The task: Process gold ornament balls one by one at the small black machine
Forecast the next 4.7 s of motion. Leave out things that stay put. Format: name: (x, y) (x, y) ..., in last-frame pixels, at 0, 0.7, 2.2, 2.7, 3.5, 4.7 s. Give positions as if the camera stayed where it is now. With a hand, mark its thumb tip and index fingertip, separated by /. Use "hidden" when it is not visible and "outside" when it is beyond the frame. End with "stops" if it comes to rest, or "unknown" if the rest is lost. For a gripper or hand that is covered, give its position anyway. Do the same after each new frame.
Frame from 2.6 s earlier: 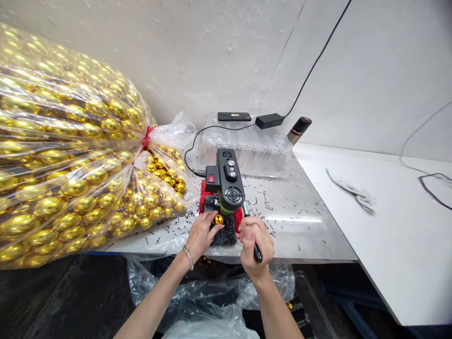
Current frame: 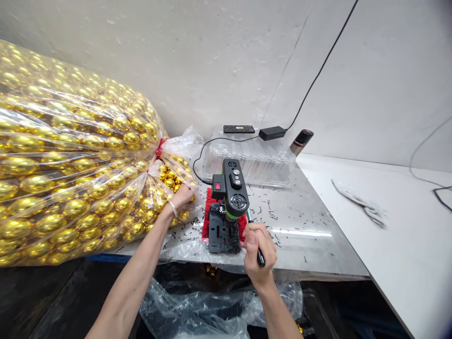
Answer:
gold ornament ball: hidden (199, 218) (227, 227) (227, 227) (220, 286) hidden
gold ornament ball: hidden (195, 237) hidden hidden (206, 309) (226, 227)
left hand: (197, 180)/(198, 181) (196, 219)/(202, 218) (230, 232)/(229, 226) (231, 232)/(229, 228) (219, 278)/(219, 292) (228, 231)/(227, 222)
right hand: (251, 235)/(245, 247) (251, 235)/(245, 248) (249, 241)/(243, 250) (246, 247)/(238, 250) (252, 236)/(245, 251) (249, 240)/(243, 249)

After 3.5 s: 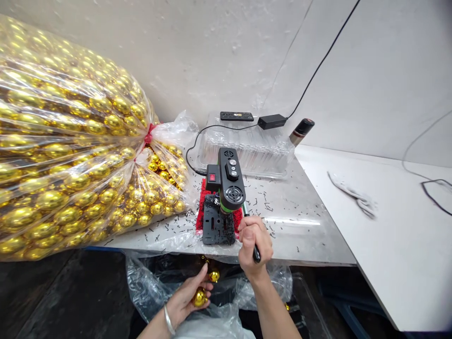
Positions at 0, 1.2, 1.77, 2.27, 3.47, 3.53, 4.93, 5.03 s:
black machine lever handle: (255, 251) (253, 253) (243, 250) (258, 251) (253, 253) stops
gold ornament ball: (199, 298) (220, 219) (221, 218) (217, 267) hidden hidden hidden hidden
left hand: (213, 268)/(213, 281) (223, 223)/(222, 214) (223, 223)/(221, 214) (224, 275)/(219, 250) (196, 183)/(191, 180) (193, 184)/(189, 182) (195, 218)/(200, 216) (195, 217)/(200, 214)
right hand: (247, 230)/(240, 246) (244, 235)/(238, 243) (239, 239)/(232, 244) (249, 229)/(241, 243) (246, 231)/(238, 244) stops

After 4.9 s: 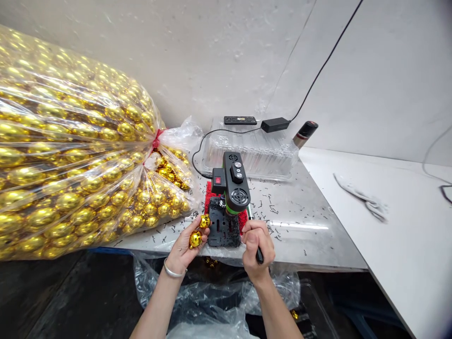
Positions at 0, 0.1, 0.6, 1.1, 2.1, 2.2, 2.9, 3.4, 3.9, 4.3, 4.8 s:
black machine lever handle: (258, 253) (259, 253) (273, 240) (270, 244) (248, 250) (254, 253) (263, 250) (261, 251) (261, 252) (261, 253) (252, 253)
gold ornament ball: (204, 221) (203, 220) (211, 220) (223, 221) (226, 221) (225, 222) hidden hidden hidden hidden hidden
gold ornament ball: (195, 239) (195, 238) (203, 236) hidden hidden hidden (207, 291) (214, 220) (223, 221) stops
left hand: (200, 219)/(205, 217) (200, 219)/(205, 215) (213, 218)/(211, 216) (226, 224)/(224, 215) (229, 226)/(228, 219) (230, 225)/(229, 217) (213, 289)/(213, 277) (222, 222)/(218, 213) (225, 225)/(225, 215) stops
right hand: (250, 232)/(244, 245) (251, 232)/(243, 244) (259, 215)/(253, 232) (258, 221)/(250, 231) (244, 241)/(236, 244) (252, 237)/(242, 244) (255, 227)/(247, 240) (252, 229)/(245, 242) (252, 230)/(245, 242) (252, 233)/(245, 243) (248, 242)/(239, 244)

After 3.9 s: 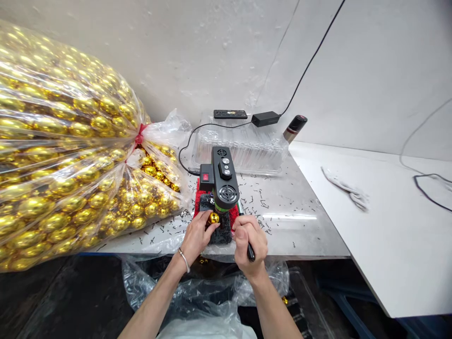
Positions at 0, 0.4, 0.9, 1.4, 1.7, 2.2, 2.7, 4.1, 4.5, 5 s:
black machine lever handle: (249, 250) (250, 252) (241, 250) (258, 242) (255, 246) (250, 249) (249, 249) (255, 247) (247, 251) (241, 249)
gold ornament ball: (214, 218) (216, 218) (217, 219) (216, 219) (213, 263) hidden hidden hidden hidden hidden
left hand: (216, 223)/(216, 213) (218, 223)/(217, 213) (218, 223)/(217, 214) (218, 225)/(216, 214) (221, 271)/(214, 248) (186, 173)/(184, 170) (180, 172)/(180, 170) (216, 223)/(214, 212) stops
right hand: (240, 229)/(233, 241) (240, 231)/(234, 242) (238, 240)/(229, 242) (245, 223)/(238, 238) (244, 222)/(238, 238) (241, 227)/(236, 242) (240, 228)/(233, 239) (243, 224)/(237, 239) (239, 234)/(232, 242) (238, 239)/(229, 242)

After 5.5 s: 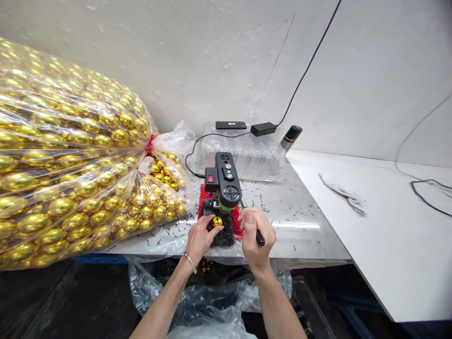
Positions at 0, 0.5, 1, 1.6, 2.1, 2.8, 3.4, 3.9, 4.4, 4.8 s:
black machine lever handle: (259, 237) (253, 243) (252, 244) (254, 243) (244, 247) (259, 239) (252, 244) stops
gold ornament ball: (217, 222) (217, 282) hidden hidden hidden hidden hidden hidden hidden hidden
gold ornament ball: hidden (201, 285) (204, 226) (217, 221) (219, 222) (213, 240) hidden hidden hidden hidden
left hand: (221, 225)/(217, 217) (205, 279)/(205, 271) (205, 225)/(206, 222) (220, 225)/(219, 215) (222, 226)/(220, 217) (218, 248)/(214, 233) (177, 186)/(179, 185) (189, 191)/(188, 185) (187, 177)/(185, 178) (179, 209)/(182, 203)
right hand: (246, 218)/(241, 232) (244, 223)/(238, 237) (243, 225)/(238, 239) (245, 224)/(237, 236) (239, 237)/(232, 242) (247, 219)/(242, 234) (243, 226)/(238, 238) (242, 227)/(236, 237) (242, 227)/(236, 239) (243, 227)/(236, 242)

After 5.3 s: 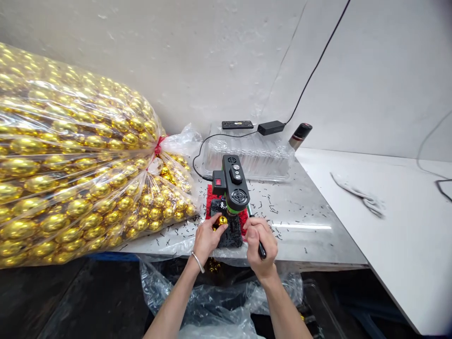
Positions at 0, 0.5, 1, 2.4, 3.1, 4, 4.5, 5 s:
black machine lever handle: (261, 249) (259, 250) (252, 250) (262, 248) (261, 249) (249, 248) (269, 242) (263, 247)
gold ornament ball: hidden hidden hidden (207, 247) (222, 223) (227, 222) (225, 246) hidden
left hand: (225, 223)/(223, 214) (228, 226)/(227, 217) (229, 227)/(226, 218) (208, 244)/(207, 237) (225, 226)/(222, 217) (231, 227)/(228, 218) (229, 251)/(227, 235) (185, 194)/(188, 192)
right hand: (251, 230)/(244, 241) (251, 233)/(244, 241) (247, 239)/(239, 243) (252, 227)/(247, 242) (251, 230)/(244, 241) (246, 239)/(238, 243) (256, 221)/(251, 234) (253, 226)/(247, 238)

